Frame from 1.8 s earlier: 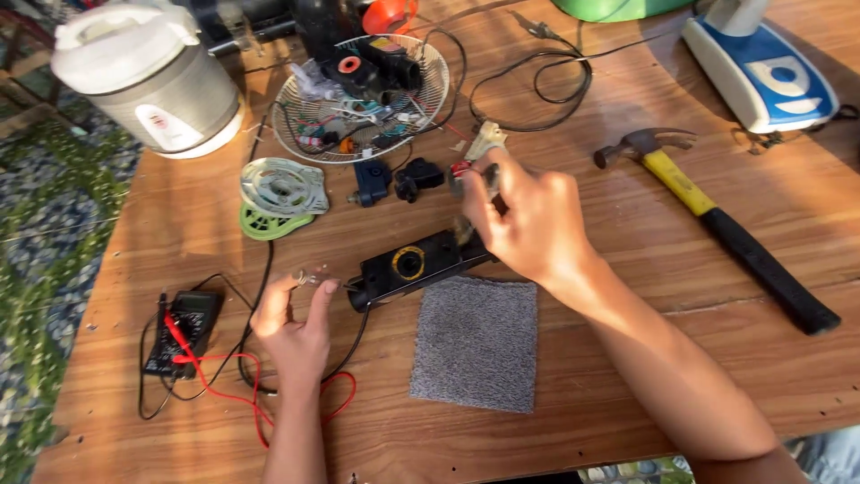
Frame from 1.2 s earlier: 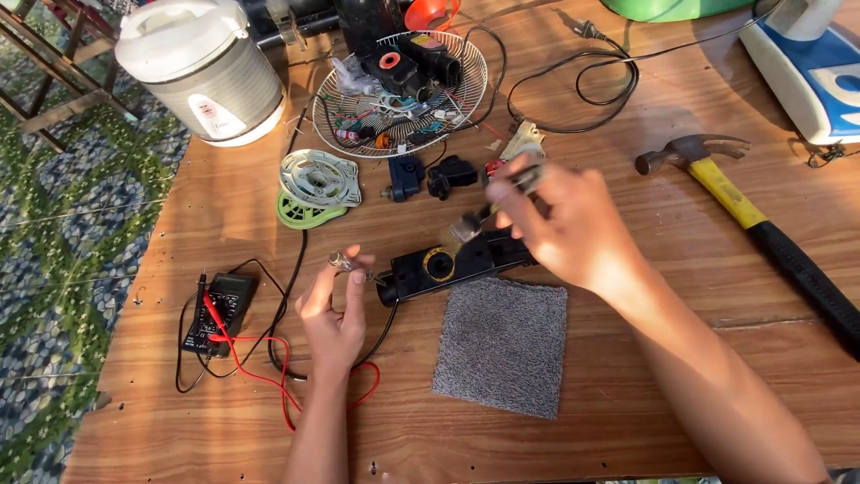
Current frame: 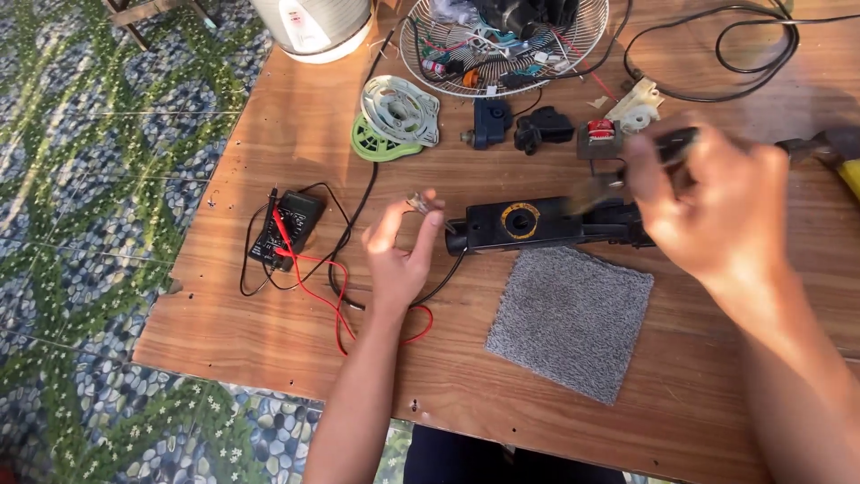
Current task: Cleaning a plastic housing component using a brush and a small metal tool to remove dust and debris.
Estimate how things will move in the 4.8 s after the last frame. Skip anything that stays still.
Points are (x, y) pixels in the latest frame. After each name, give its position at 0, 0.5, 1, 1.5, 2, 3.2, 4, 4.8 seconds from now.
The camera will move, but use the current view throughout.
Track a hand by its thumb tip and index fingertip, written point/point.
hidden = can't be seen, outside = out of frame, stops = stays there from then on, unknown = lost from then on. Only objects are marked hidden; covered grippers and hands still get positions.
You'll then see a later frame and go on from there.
black-handled paintbrush: (632, 172) (607, 185) (579, 191) (612, 185) (628, 183) (621, 183) (621, 197) (600, 195)
right hand: (642, 139)/(644, 152) (622, 149)/(625, 165) (600, 167)/(596, 177) (614, 157)/(614, 174) (626, 146)/(625, 164) (628, 156)/(635, 159) (622, 167)/(629, 173) (602, 170)/(609, 180)

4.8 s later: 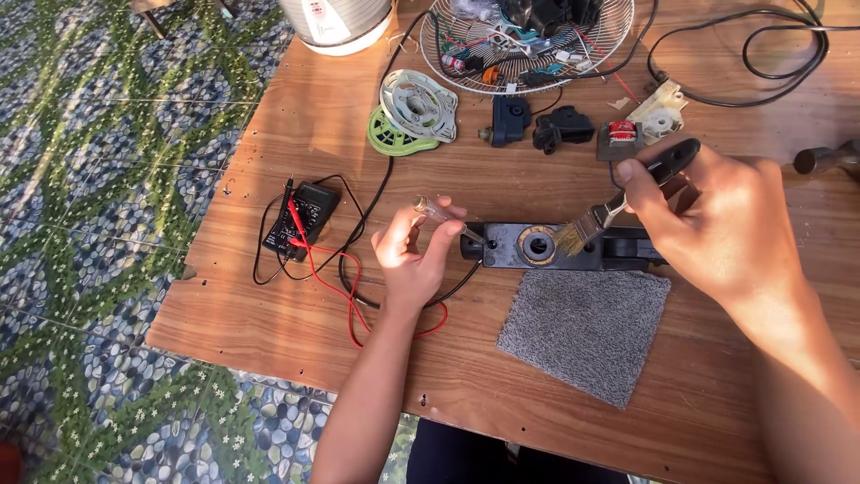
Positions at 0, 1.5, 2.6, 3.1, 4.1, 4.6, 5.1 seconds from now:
black plastic housing: (564, 247) (564, 247) (564, 247) (564, 247) (579, 195) (575, 212) (580, 240)
black-handled paintbrush: (626, 196) (628, 190) (630, 189) (630, 193) (656, 169) (673, 158) (640, 192)
small clear-handled screwdriver: (449, 222) (487, 200) (494, 204) (484, 197) (483, 203) (470, 186) (486, 200)
left hand: (459, 221)/(444, 217) (509, 209)/(484, 208) (506, 213)/(504, 200) (492, 201)/(495, 195) (496, 196)/(487, 190) (470, 184)/(477, 176) (499, 206)/(489, 197)
right hand: (630, 171)/(636, 181) (658, 157)/(660, 165) (649, 156)/(650, 175) (650, 159)/(651, 178) (672, 138)/(688, 159) (687, 136)/(687, 144) (668, 158)/(665, 168)

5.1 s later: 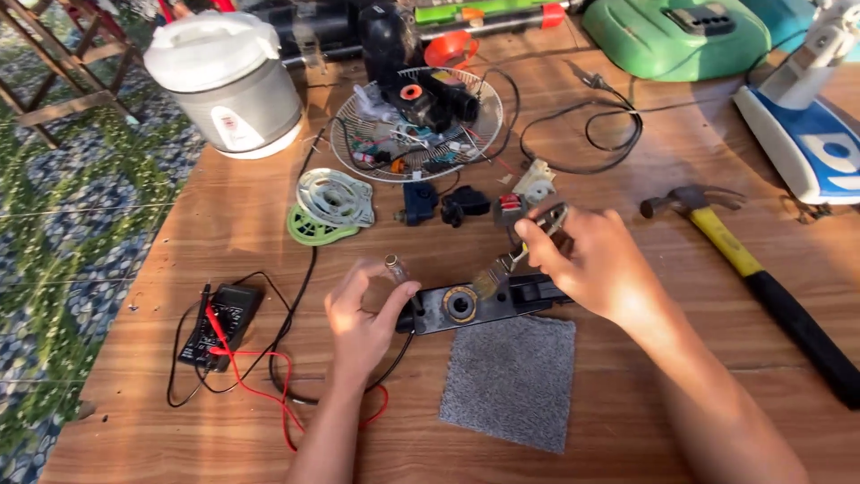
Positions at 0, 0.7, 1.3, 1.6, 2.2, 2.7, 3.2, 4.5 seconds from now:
black plastic housing: (484, 302) (484, 302) (484, 302) (484, 302) (487, 323) (490, 331) stops
black-handled paintbrush: (521, 251) (521, 253) (521, 211) (524, 173) (541, 243) (517, 251) (501, 290) (592, 253)
small clear-handled screwdriver: (400, 276) (386, 273) (380, 237) (383, 205) (412, 274) (406, 282) (412, 286) (375, 266)
left hand: (413, 279)/(402, 273) (389, 270)/(402, 279) (395, 242)/(378, 258) (397, 282)/(383, 286) (424, 284)/(407, 277) (419, 286)/(404, 276) (424, 283)/(417, 275) (338, 281)/(348, 284)
right hand: (533, 223)/(536, 230) (524, 235)/(533, 240) (517, 187)/(530, 202) (511, 232)/(553, 258) (541, 215)/(548, 225) (511, 240)/(516, 243) (489, 271)/(501, 278) (587, 225)/(589, 237)

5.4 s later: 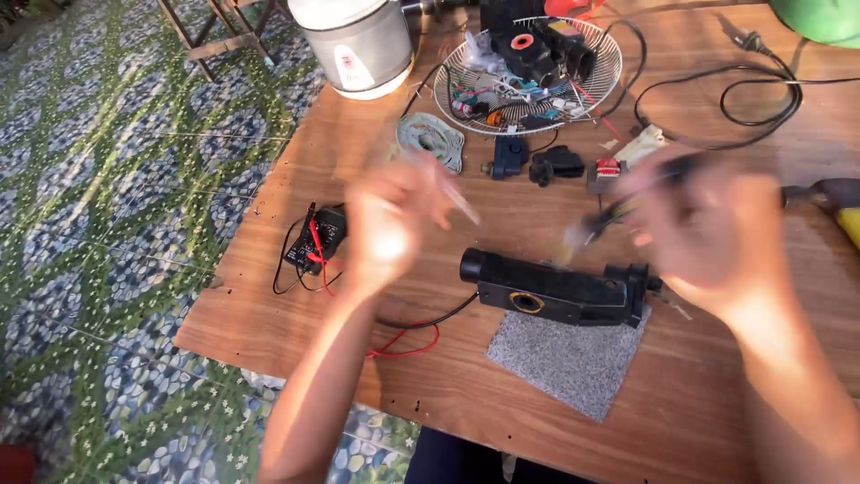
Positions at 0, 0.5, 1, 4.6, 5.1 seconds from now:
black-handled paintbrush: (628, 206) (705, 189) (794, 194) (851, 223) outside
small clear-handled screwdriver: (450, 192) (212, 134) (216, 99) (166, 171) (442, 247)
left hand: (435, 176)/(435, 228) (164, 147)/(177, 119) (201, 86)/(226, 89) (203, 180)/(205, 190) (459, 251)/(451, 257)
right hand: (637, 166)/(621, 194) (691, 187)/(622, 196) (834, 189)/outside (765, 237)/(768, 239) outside

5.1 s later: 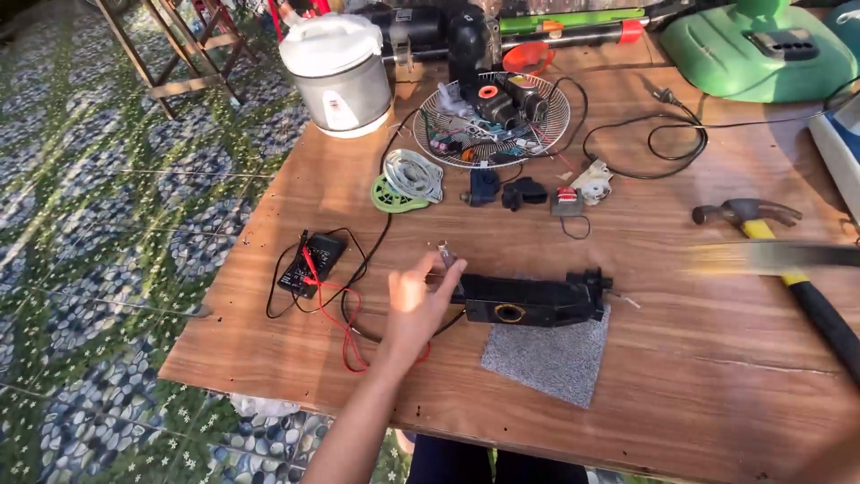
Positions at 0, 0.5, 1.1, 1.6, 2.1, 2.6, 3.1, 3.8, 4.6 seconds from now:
black plastic housing: (531, 298) (531, 298) (531, 298) (531, 298) (542, 266) (566, 247) (577, 210) stops
black-handled paintbrush: (786, 257) (588, 258) (591, 266) (610, 274) (594, 247) (614, 259) (613, 225) (652, 237) (613, 220)
small clear-handled screwdriver: (447, 259) (431, 248) (456, 318) (479, 307) (480, 220) (502, 187) (516, 188) (519, 216) (522, 262)
left hand: (463, 262)/(455, 268) (441, 245)/(437, 250) (472, 320)/(468, 316) (496, 309)/(485, 300) (494, 224)/(487, 220) (513, 187)/(502, 201) (527, 196)/(519, 197) (535, 223)/(524, 220) (517, 261)/(532, 256)
right hand: (761, 251)/(785, 252) (610, 226)/(598, 250) (614, 241)/(600, 260) (625, 261)/(625, 269) (601, 258)/(602, 252) (606, 256)/(609, 265) (613, 234)/(617, 231) (660, 231)/(659, 242) (618, 232)/(617, 228)

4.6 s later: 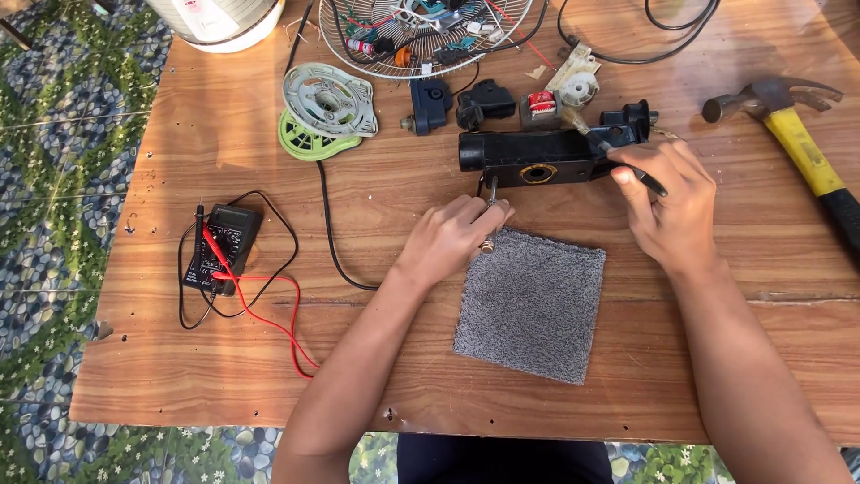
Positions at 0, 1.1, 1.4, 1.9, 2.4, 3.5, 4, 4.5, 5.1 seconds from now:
black-handled paintbrush: (611, 151) (630, 87) (620, 64) (607, 38) (620, 27) (631, 84) (631, 89) (626, 95) (631, 97)
small clear-handled screwdriver: (490, 218) (481, 196) (478, 157) (490, 98) (470, 100) (466, 102) (470, 108) (472, 112) (477, 101)
left hand: (483, 216)/(502, 210) (490, 199)/(494, 184) (503, 163)/(488, 143) (510, 110)/(477, 116) (492, 99)/(462, 100) (487, 101)/(474, 95) (501, 112)/(462, 112) (502, 116)/(474, 111) (491, 99)/(479, 89)
right hand: (619, 169)/(616, 161) (557, 155)/(582, 145) (553, 114)/(581, 111) (539, 94)/(576, 95) (546, 90)/(572, 90) (632, 46)/(672, 101) (629, 53)/(685, 112) (624, 60)/(693, 119) (622, 67)/(689, 129)

